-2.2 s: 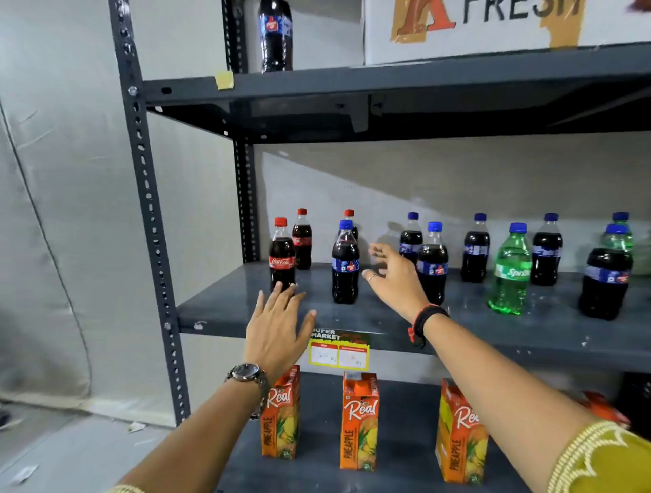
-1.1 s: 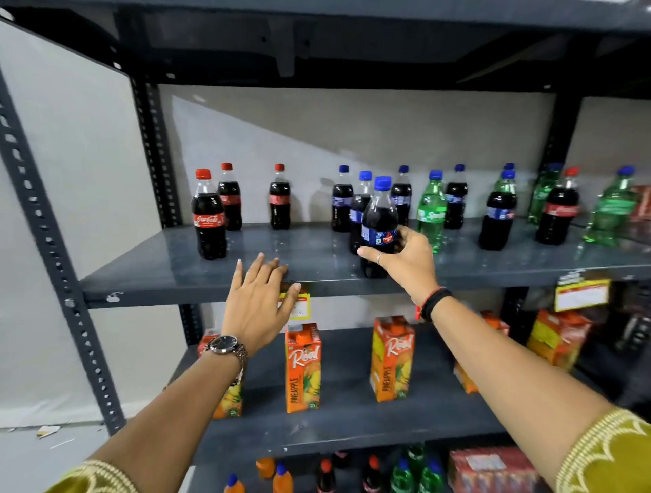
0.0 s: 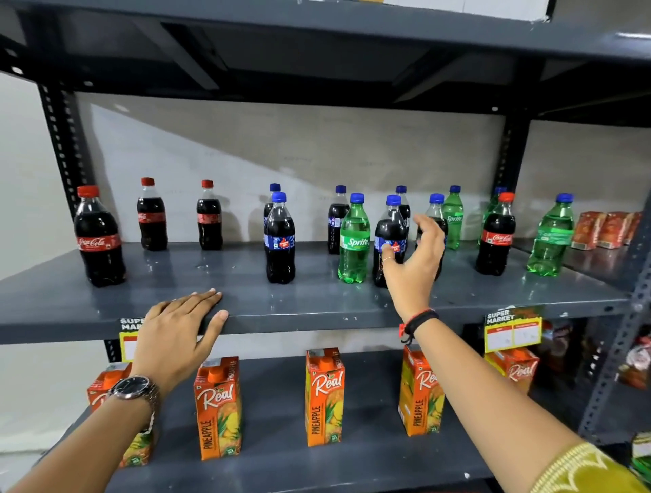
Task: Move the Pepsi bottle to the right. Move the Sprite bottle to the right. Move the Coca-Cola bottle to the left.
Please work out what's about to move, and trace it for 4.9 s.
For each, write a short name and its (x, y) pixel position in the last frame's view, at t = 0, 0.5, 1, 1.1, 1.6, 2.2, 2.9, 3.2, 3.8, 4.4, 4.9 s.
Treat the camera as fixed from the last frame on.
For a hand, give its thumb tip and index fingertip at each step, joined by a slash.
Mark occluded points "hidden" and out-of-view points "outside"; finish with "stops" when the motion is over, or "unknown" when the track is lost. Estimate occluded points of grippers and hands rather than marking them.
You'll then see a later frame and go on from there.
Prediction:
green Sprite bottle: (354, 242) (352, 240) (339, 244) (349, 248) (492, 256) (483, 243) stops
Coca-Cola bottle with red cap: (496, 237) (496, 237) (496, 237) (496, 237) (496, 237) (496, 237) (496, 235) (541, 247) (416, 255) (183, 240) (178, 242)
left hand: (222, 312)/(216, 299) (223, 311)/(217, 297) (223, 309)/(213, 296) (237, 313)/(224, 298) (341, 324)/(322, 301) (363, 313)/(342, 300) (363, 311)/(342, 295) (330, 317)/(316, 297) (203, 321)/(215, 305) (65, 287)/(58, 270) (103, 271)/(91, 255)
right hand: (385, 247)/(411, 219) (343, 229)/(371, 198) (324, 238)/(345, 207) (337, 238)/(361, 209) (480, 241)/(513, 219) (476, 232)/(496, 208) (492, 252)/(502, 239) (529, 267)/(541, 250) (387, 280)/(410, 261) (148, 264)/(182, 247) (150, 266)/(185, 248)

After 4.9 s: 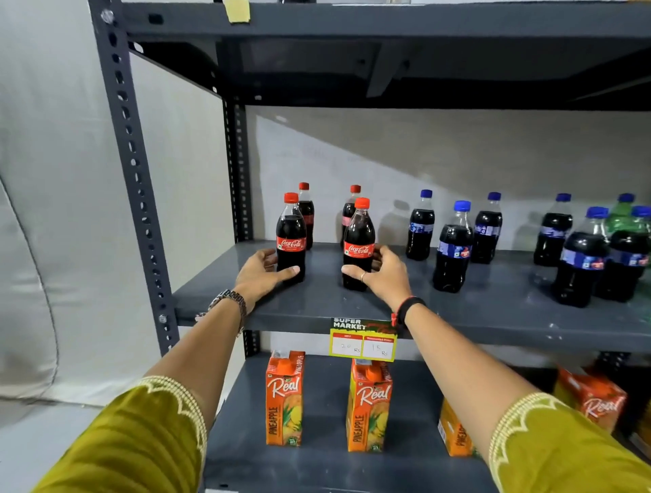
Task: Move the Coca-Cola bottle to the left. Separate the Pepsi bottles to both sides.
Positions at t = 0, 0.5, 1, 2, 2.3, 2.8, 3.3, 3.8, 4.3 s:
dark cola bottle with blue cap and label: (583, 259) (583, 259) (583, 259) (557, 257) (531, 255) (529, 255) (526, 255) (521, 253) (514, 252)
dark cola bottle with blue cap and label: (454, 249) (454, 249) (454, 249) (453, 250) (454, 251) (452, 249) (441, 250) (437, 250) (434, 249)
left hand: (299, 271)/(277, 254) (303, 273)/(290, 257) (272, 266)/(278, 250) (488, 283)/(441, 271) (489, 287)/(449, 281) (497, 284)/(448, 278) (471, 286)/(436, 279) (462, 285)/(437, 273) (459, 285)/(434, 272)
right hand: (343, 269)/(364, 253) (343, 273)/(361, 257) (424, 264)/(429, 260) (558, 293)/(565, 275) (534, 289)/(543, 270) (529, 290)/(540, 274) (528, 290)/(535, 274) (523, 288)/(527, 274) (519, 284)/(526, 271)

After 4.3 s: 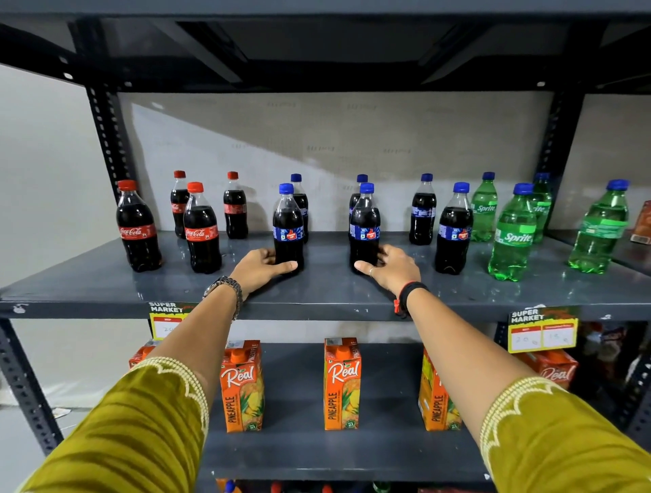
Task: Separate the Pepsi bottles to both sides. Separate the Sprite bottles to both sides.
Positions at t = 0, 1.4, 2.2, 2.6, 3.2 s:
green Sprite bottle: (513, 235) (513, 235) (526, 234) (538, 231) (534, 232)
left hand: (296, 265)/(286, 255) (408, 274)/(401, 255) (470, 263)/(441, 250) stops
right hand: (355, 263)/(373, 250) (563, 237)/(577, 232) (516, 260)/(526, 252) (534, 256)/(547, 247) (527, 255)/(543, 246)

